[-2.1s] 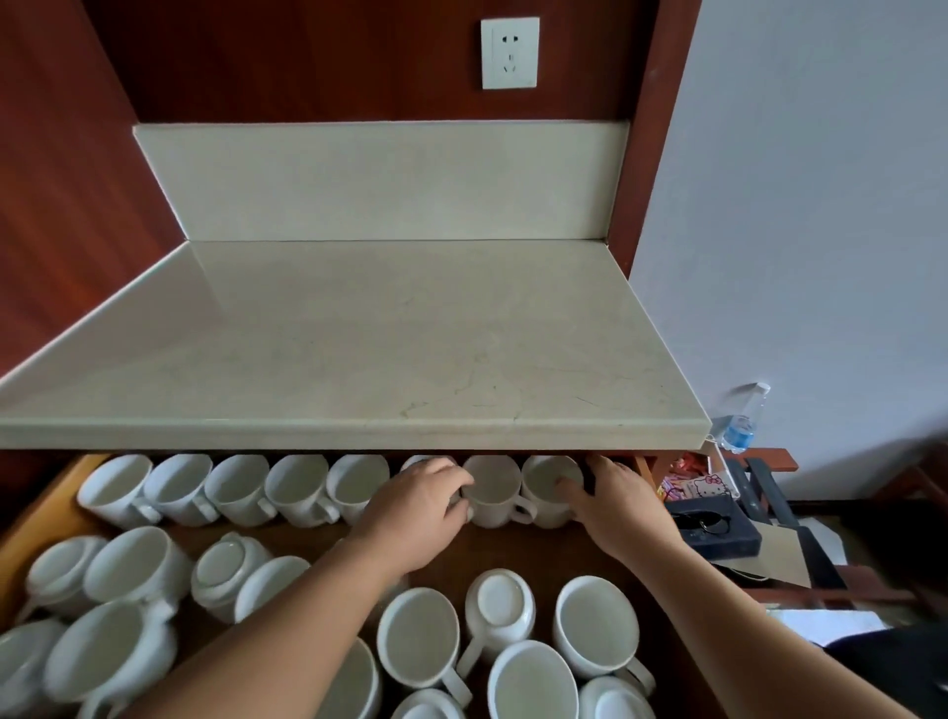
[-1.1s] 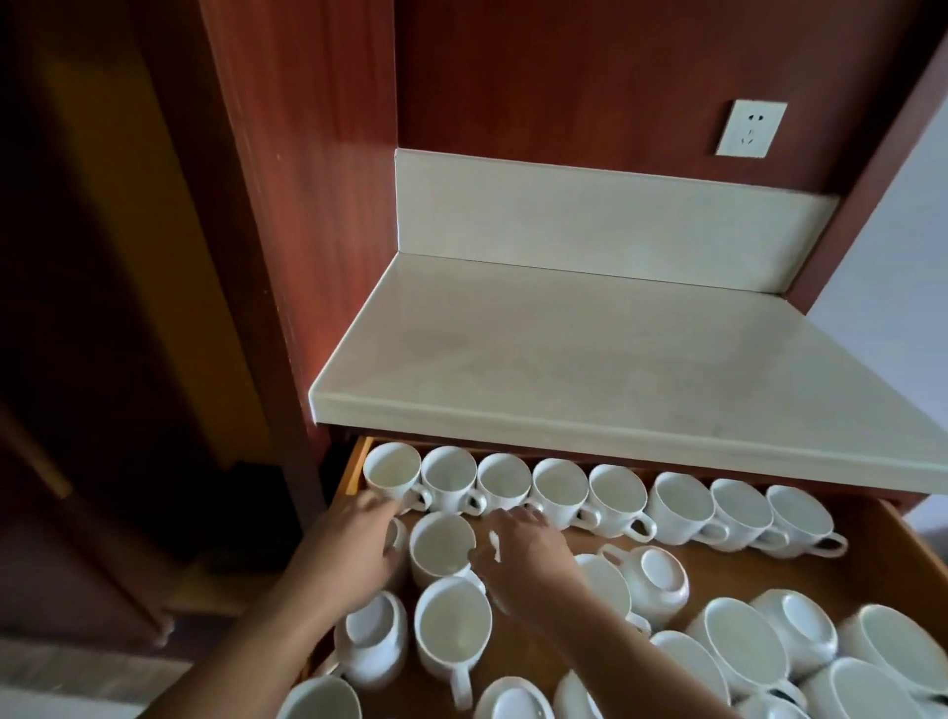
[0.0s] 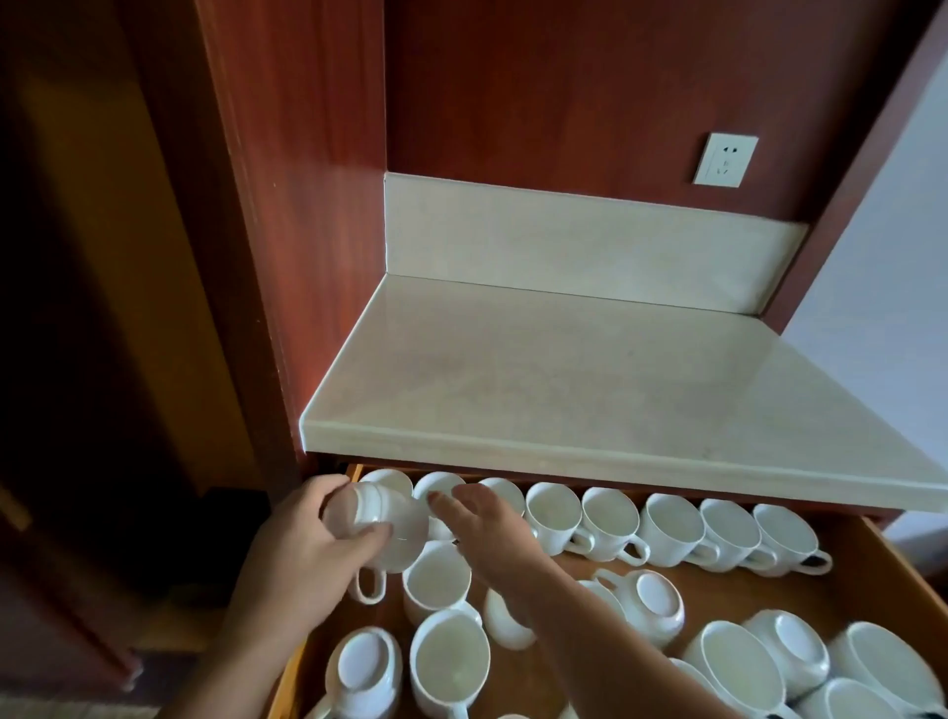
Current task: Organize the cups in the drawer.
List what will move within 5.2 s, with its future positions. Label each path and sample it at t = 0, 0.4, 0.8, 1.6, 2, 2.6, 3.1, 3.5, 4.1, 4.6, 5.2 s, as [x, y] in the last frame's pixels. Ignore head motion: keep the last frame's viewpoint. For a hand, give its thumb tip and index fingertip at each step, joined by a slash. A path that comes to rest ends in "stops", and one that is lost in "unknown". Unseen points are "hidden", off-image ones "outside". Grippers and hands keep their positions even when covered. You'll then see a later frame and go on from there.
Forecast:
white ceramic mug: [379, 526] [401, 524] [381, 523] [389, 535] [398, 554] [391, 569] [389, 568] [386, 562] [381, 556] [381, 555] [369, 551]
white ceramic mug: [437, 581] [437, 581] [437, 581] [437, 581] [454, 563] [455, 567] [447, 562] [444, 562] [436, 558] [442, 563] [455, 569]
left hand: [391, 523]/[357, 482] [427, 551]/[407, 479] [407, 544]/[368, 482] [394, 576]/[396, 489] [383, 595]/[410, 518] [377, 579]/[405, 517] [368, 581]/[396, 531] [365, 571]/[367, 581] [366, 575]/[396, 553] [376, 581]/[397, 567] [473, 568]/[488, 533]
right hand: [427, 490]/[445, 499] [407, 507]/[417, 481] [445, 539]/[452, 522] [426, 596]/[444, 548] [440, 594]/[455, 524] [438, 589]/[455, 505] [434, 585]/[455, 499] [437, 584]/[461, 498] [428, 579]/[456, 504] [525, 549]/[529, 527] [571, 566]/[568, 551]

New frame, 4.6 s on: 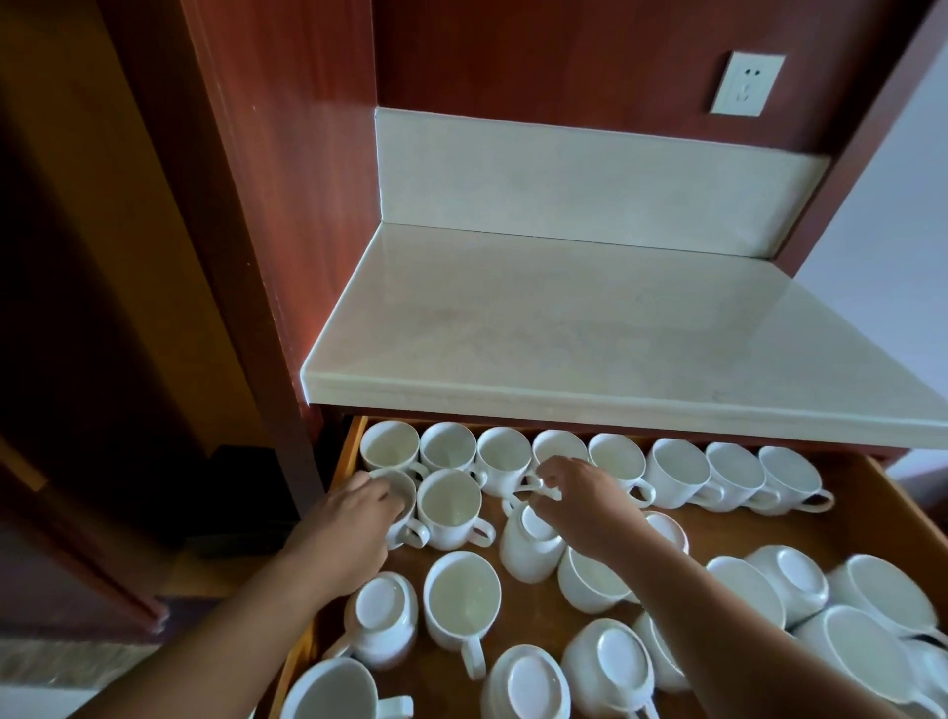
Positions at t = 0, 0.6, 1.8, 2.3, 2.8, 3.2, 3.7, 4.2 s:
white ceramic mug: [532, 543] [532, 543] [577, 487] [544, 468] [519, 496] [515, 497] [540, 496] [577, 495]
left hand: [387, 526]/[408, 513] [483, 512]/[497, 478] [569, 484]/[537, 441] [487, 436]/[487, 456] [452, 522]/[462, 521] [458, 514]/[462, 522] [509, 518]/[519, 497] [526, 520]/[554, 501]
right hand: [534, 493]/[537, 472] [580, 508]/[576, 494] [583, 505]/[585, 447] [528, 497]/[548, 413] [509, 528]/[519, 445] [501, 536]/[518, 468] [537, 508]/[546, 446] [654, 535]/[650, 513]

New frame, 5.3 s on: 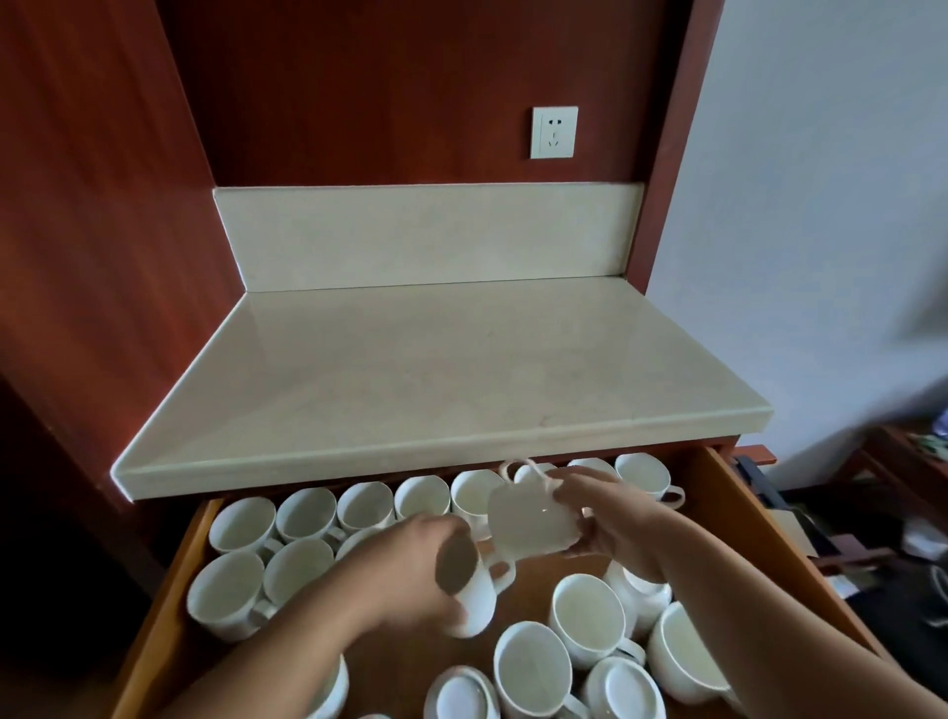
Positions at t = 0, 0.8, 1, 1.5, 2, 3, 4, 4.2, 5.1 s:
white ceramic mug: [361, 547] [361, 547] [361, 547] [361, 547] [361, 547] [361, 547] [365, 561] stops
white ceramic mug: [465, 580] [436, 531] [436, 532] [457, 549] [460, 551] [447, 559] [438, 561] stops
white ceramic mug: [532, 517] [539, 482] [539, 490] [536, 490] [545, 507] [502, 550] stops
left hand: [468, 614]/[472, 547] [430, 542]/[430, 489] [433, 547]/[436, 489] [452, 570]/[457, 503] [448, 582]/[473, 501] [447, 574]/[469, 524] [370, 585]/[395, 557] [375, 584]/[394, 564] [376, 583]/[403, 549]
right hand: [556, 495]/[539, 487] [548, 474]/[539, 467] [540, 496]/[561, 445] [550, 480]/[548, 467] [538, 527]/[567, 516] [502, 583]/[520, 565] [489, 582]/[509, 556] [486, 585]/[505, 553] [492, 578]/[507, 543]

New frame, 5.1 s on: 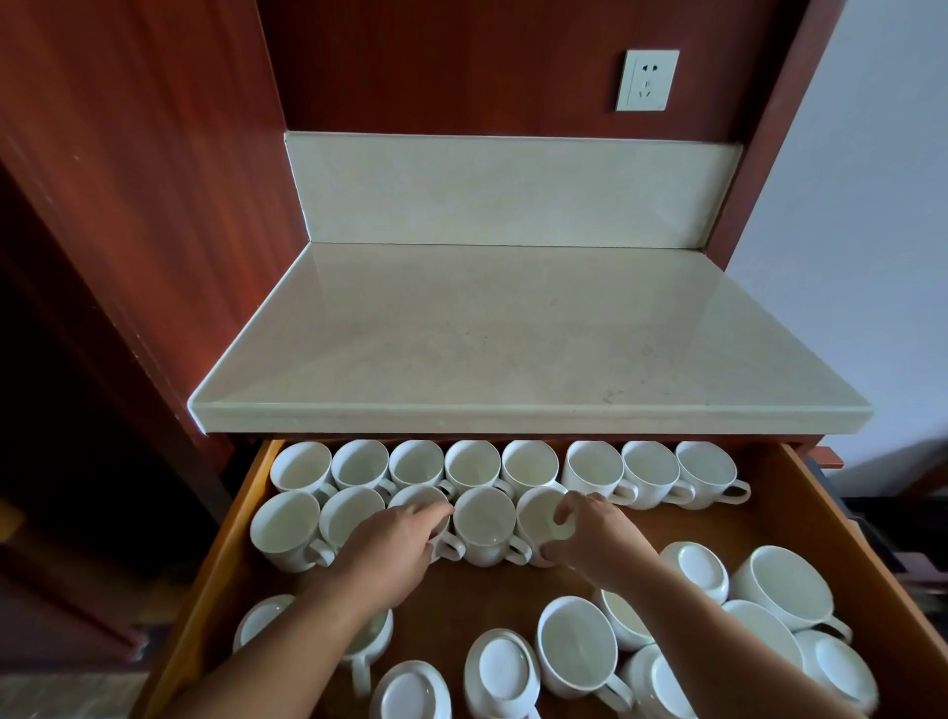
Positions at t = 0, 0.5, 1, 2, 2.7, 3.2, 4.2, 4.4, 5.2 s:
white ceramic mug: [695, 572] [695, 572] [695, 572] [705, 570] [720, 470] [626, 487] [645, 515] [644, 518] [627, 519]
white ceramic mug: [625, 618] [625, 618] [625, 618] [625, 618] [625, 618] [625, 601] [690, 517] [679, 521] [661, 522]
left hand: [425, 537]/[453, 509] [465, 556]/[483, 528] [535, 542]/[539, 516] [684, 627]/[672, 548] [727, 490]/[688, 426] [634, 509]/[615, 428] [644, 535]/[639, 460] [656, 538]/[643, 479] [631, 553]/[626, 498]
right hand: [540, 548]/[557, 517] [544, 539]/[558, 510] [659, 526]/[659, 526] [705, 597]/[680, 533] [737, 458]/[718, 458] [630, 616]/[631, 557] [739, 524]/[700, 492] [689, 533]/[707, 490] [660, 526]/[678, 473]

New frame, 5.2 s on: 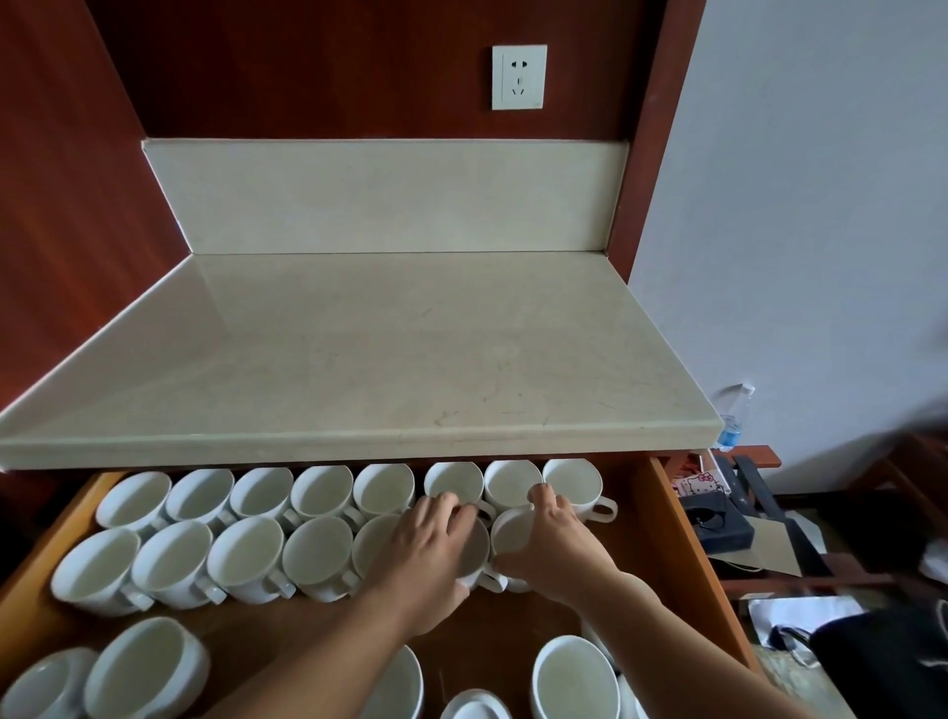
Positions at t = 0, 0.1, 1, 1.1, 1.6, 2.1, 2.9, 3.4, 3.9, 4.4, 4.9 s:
white ceramic mug: [630, 605] [630, 605] [630, 605] [630, 605] [630, 605] [630, 605] [621, 619] [599, 553] [588, 548] stops
left hand: [467, 586]/[470, 524] [467, 588]/[467, 523] [405, 576]/[440, 510] [411, 575]/[442, 512] [449, 594]/[454, 572] [455, 596]/[449, 593] [546, 570]/[548, 566] [548, 569]/[547, 554] [553, 566]/[545, 542] [276, 585]/[289, 572] [30, 667]/[57, 639]
right hand: [491, 556]/[526, 496] [489, 559]/[523, 492] [524, 571]/[539, 506] [520, 566]/[537, 512] [514, 585]/[537, 513] [505, 573]/[539, 514] [602, 639]/[632, 579] [586, 579]/[607, 512] [590, 533]/[608, 496] [408, 554]/[421, 556] [157, 660]/[190, 630]

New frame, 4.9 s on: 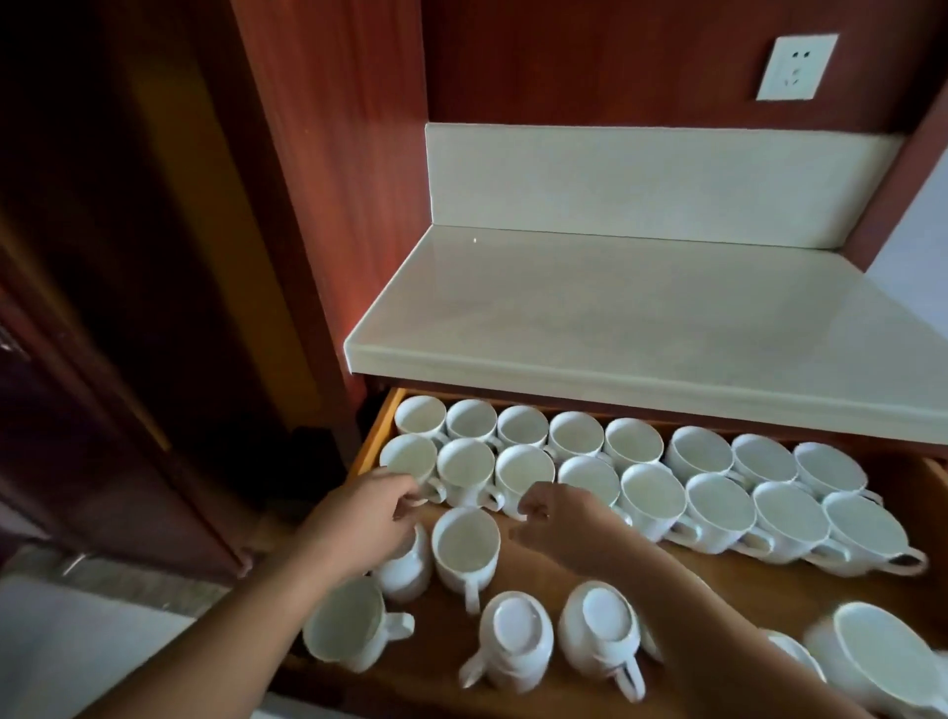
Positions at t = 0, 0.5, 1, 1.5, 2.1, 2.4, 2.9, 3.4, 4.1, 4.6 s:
white ceramic mug: [403, 563] [403, 554] [413, 538] [422, 486] [419, 516] [413, 528] [411, 530] [408, 521] [402, 517] [397, 514]
white ceramic mug: [467, 549] [457, 547] [484, 538] [472, 549] [472, 549] [485, 538] [471, 530] [465, 526] [449, 525] [443, 527]
left hand: [417, 515]/[426, 500] [413, 574]/[419, 507] [420, 546]/[411, 483] [407, 509]/[421, 461] [429, 550]/[416, 474] [414, 552]/[414, 470] [407, 550]/[411, 476] [403, 539]/[404, 495] [374, 537]/[390, 521] [389, 532]/[405, 519]
right hand: [512, 531]/[521, 517] [431, 562]/[473, 494] [466, 555]/[502, 505] [443, 476]/[442, 474] [443, 497]/[470, 464] [465, 543]/[510, 508] [458, 552]/[494, 480] [463, 547]/[498, 505] [444, 547]/[477, 511] [439, 552]/[473, 509]

